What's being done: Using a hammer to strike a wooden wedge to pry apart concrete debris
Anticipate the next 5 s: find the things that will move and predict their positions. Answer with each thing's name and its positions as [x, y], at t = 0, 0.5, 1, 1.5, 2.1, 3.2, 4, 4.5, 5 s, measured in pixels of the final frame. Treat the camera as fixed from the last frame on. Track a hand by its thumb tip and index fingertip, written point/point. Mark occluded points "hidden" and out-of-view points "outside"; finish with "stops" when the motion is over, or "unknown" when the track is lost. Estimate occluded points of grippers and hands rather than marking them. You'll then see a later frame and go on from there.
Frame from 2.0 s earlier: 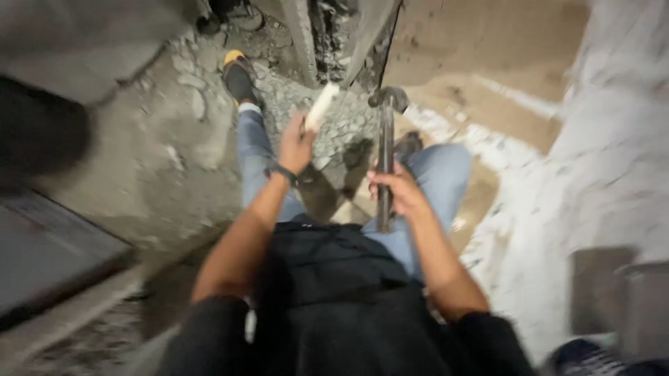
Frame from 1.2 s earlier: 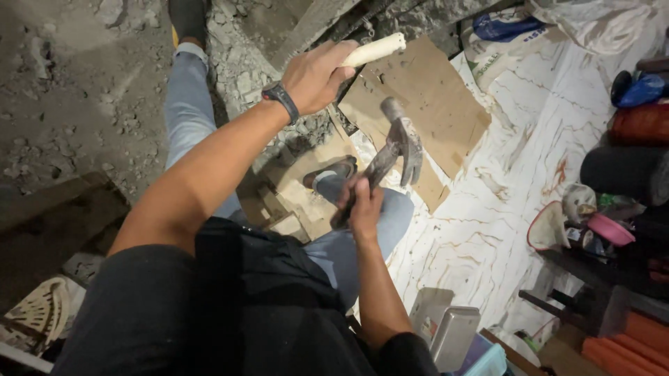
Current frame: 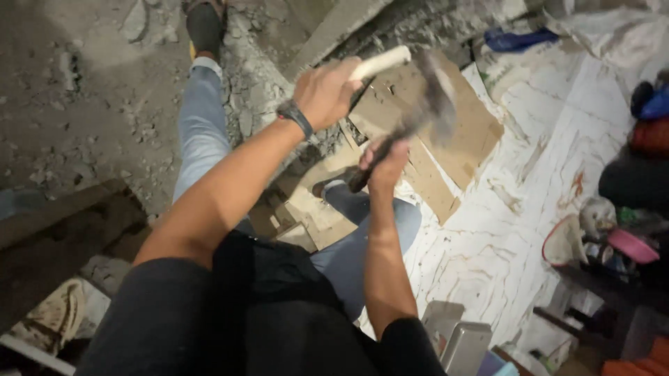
metal claw hammer: [410, 123] [427, 164] [419, 175] [389, 161] [388, 121] [400, 117] [393, 164] [401, 135] [376, 109]
cream-colored cylindrical stick: [372, 67] [367, 65] [364, 73] [363, 71] [366, 69] [366, 67] [361, 66] [365, 66] [346, 77]
left hand: [351, 82]/[358, 63] [343, 84]/[351, 64] [345, 88]/[351, 67] [345, 84]/[349, 66] [346, 82]/[350, 64] [347, 84]/[349, 64] [344, 80]/[345, 61] [345, 79]/[346, 62] [335, 91]/[324, 100]
right hand: [410, 144]/[376, 151] [416, 185]/[385, 167] [405, 189]/[381, 184] [375, 184]/[365, 176] [384, 144]/[377, 153] [387, 142]/[378, 156] [386, 185]/[366, 197] [383, 149]/[369, 165] [379, 122]/[364, 149]

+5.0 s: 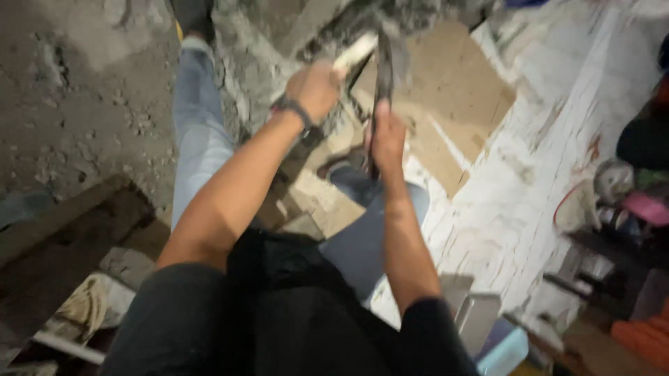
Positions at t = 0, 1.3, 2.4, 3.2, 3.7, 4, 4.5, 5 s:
metal claw hammer: [383, 92] [418, 115] [416, 159] [396, 100] [401, 146] [411, 155] [425, 155] [394, 99]
cream-colored cylindrical stick: [350, 57] [372, 44] [369, 42] [366, 65] [368, 45] [371, 42] [372, 40] [367, 30]
left hand: [338, 73]/[327, 83] [346, 65]/[351, 44] [350, 60]/[348, 47] [358, 79]/[350, 80] [352, 64]/[348, 49] [352, 61]/[348, 50] [358, 57]/[347, 55] [350, 57]/[338, 48]
right hand: [386, 106]/[370, 135] [376, 135]/[379, 136] [389, 175]/[389, 151] [385, 131]/[377, 135] [402, 169]/[368, 173] [397, 179]/[371, 164] [400, 165]/[385, 137] [394, 116]/[366, 132]

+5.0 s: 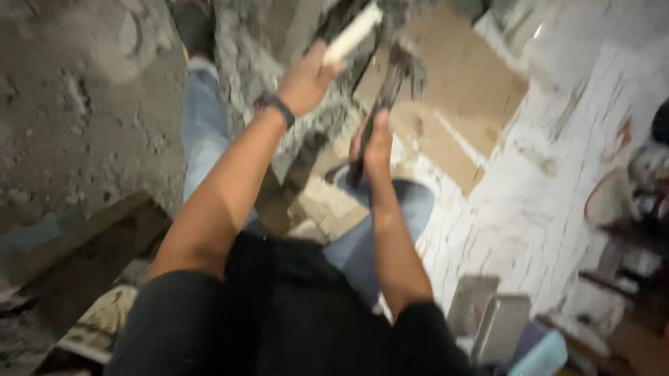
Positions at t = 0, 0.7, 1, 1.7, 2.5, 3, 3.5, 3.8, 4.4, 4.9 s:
metal claw hammer: [385, 99] [342, 133] [342, 154] [336, 154] [443, 169] [406, 109] [373, 143] [365, 177] [418, 179] [401, 168]
cream-colored cylindrical stick: [347, 40] [380, 142] [348, 50] [368, 51] [372, 54] [370, 49] [352, 36] [363, 136] [386, 92] [390, 96]
left hand: [336, 67]/[323, 62] [361, 161]/[355, 138] [331, 67]/[329, 55] [352, 75]/[348, 58] [350, 71]/[349, 52] [349, 62]/[345, 51] [329, 46]/[338, 28] [348, 142]/[346, 134] [371, 107]/[362, 98] [378, 107]/[362, 99]
right hand: [387, 116]/[363, 136] [348, 147]/[346, 158] [341, 146]/[333, 178] [333, 145]/[331, 175] [393, 155]/[389, 164] [364, 120]/[363, 137] [349, 153]/[342, 180] [346, 177]/[344, 192] [427, 190]/[391, 188] [398, 181]/[365, 172]

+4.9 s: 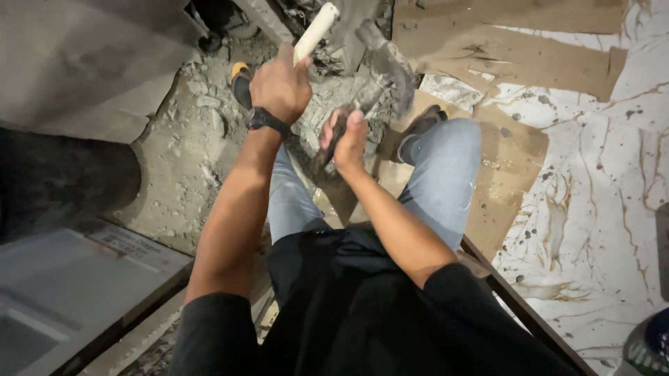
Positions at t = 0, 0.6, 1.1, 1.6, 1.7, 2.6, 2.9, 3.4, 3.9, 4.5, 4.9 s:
metal claw hammer: [364, 99] [346, 98] [374, 96] [378, 95] [381, 96] [356, 91] [368, 85] [353, 89] [378, 100] [369, 103] [335, 113]
cream-colored cylindrical stick: [310, 39] [298, 40] [305, 48] [313, 45] [313, 44] [310, 39] [310, 36] [308, 38] [306, 68] [311, 57] [288, 63]
left hand: [303, 59]/[289, 62] [296, 56]/[287, 56] [297, 67]/[285, 68] [304, 65]/[291, 64] [304, 66]/[291, 67] [303, 59]/[288, 61] [305, 58]/[287, 58] [302, 62]/[287, 56] [298, 83]/[281, 91] [302, 74]/[291, 63] [282, 77]/[273, 78]
right hand: [359, 116]/[334, 126] [348, 120]/[326, 131] [375, 112]/[346, 126] [379, 113]/[347, 128] [382, 114]/[349, 126] [367, 101]/[334, 122] [373, 100]/[340, 117] [366, 97]/[336, 121] [390, 105]/[353, 124] [372, 123]/[343, 136] [340, 111]/[326, 152]

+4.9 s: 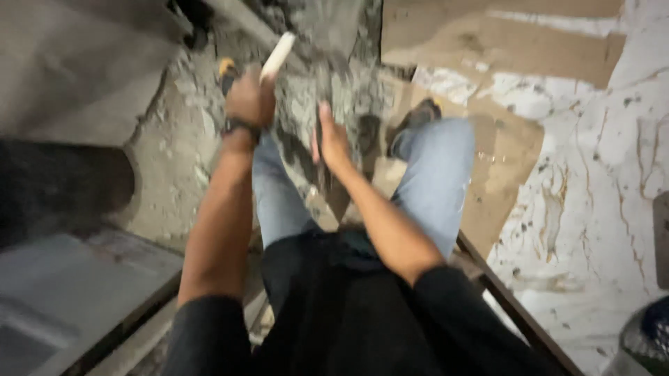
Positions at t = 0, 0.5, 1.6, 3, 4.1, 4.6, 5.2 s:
metal claw hammer: [323, 110] [358, 95] [339, 101] [374, 86] [359, 91] [346, 90] [360, 90]
cream-colored cylindrical stick: [275, 62] [293, 52] [267, 37] [303, 44] [295, 53] [295, 45] [293, 42]
left hand: [270, 77]/[261, 78] [288, 70]/[278, 70] [258, 54]/[258, 67] [300, 64]/[287, 70] [292, 71]/[279, 71] [291, 65]/[277, 67] [291, 59]/[278, 70]
right hand: [327, 107]/[317, 149] [367, 99]/[340, 127] [326, 120]/[333, 132] [372, 101]/[345, 106] [356, 90]/[342, 111] [344, 89]/[330, 117] [364, 83]/[347, 103]

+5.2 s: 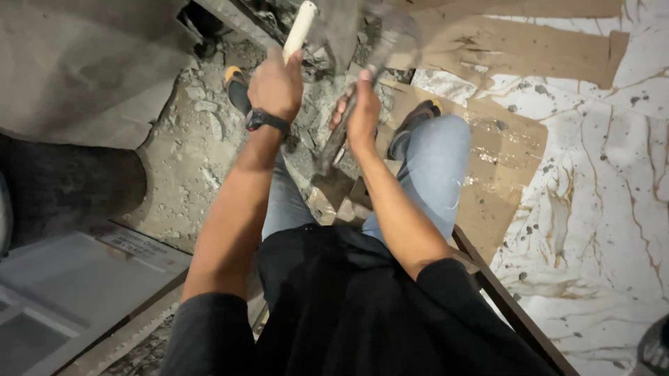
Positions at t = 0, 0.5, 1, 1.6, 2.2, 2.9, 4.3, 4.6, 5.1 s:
metal claw hammer: [363, 84] [321, 110] [339, 95] [326, 108] [345, 99] [340, 96] [344, 90] [343, 96] [334, 95]
cream-colored cylindrical stick: [296, 37] [284, 59] [281, 49] [281, 44] [267, 43] [287, 52] [293, 60] [282, 56] [281, 55]
left hand: [294, 53]/[282, 64] [273, 76]/[266, 73] [270, 69]/[266, 69] [271, 67]/[270, 62] [267, 66]/[266, 76] [279, 77]/[273, 70] [282, 80]/[278, 79] [274, 75]/[274, 78] [274, 79]/[272, 73]
right hand: [366, 76]/[349, 97] [308, 118]/[305, 115] [320, 104]/[327, 111] [309, 113]/[327, 131] [331, 101]/[341, 106] [324, 103]/[327, 119] [354, 83]/[331, 112] [355, 87]/[332, 119] [339, 95]/[324, 125]

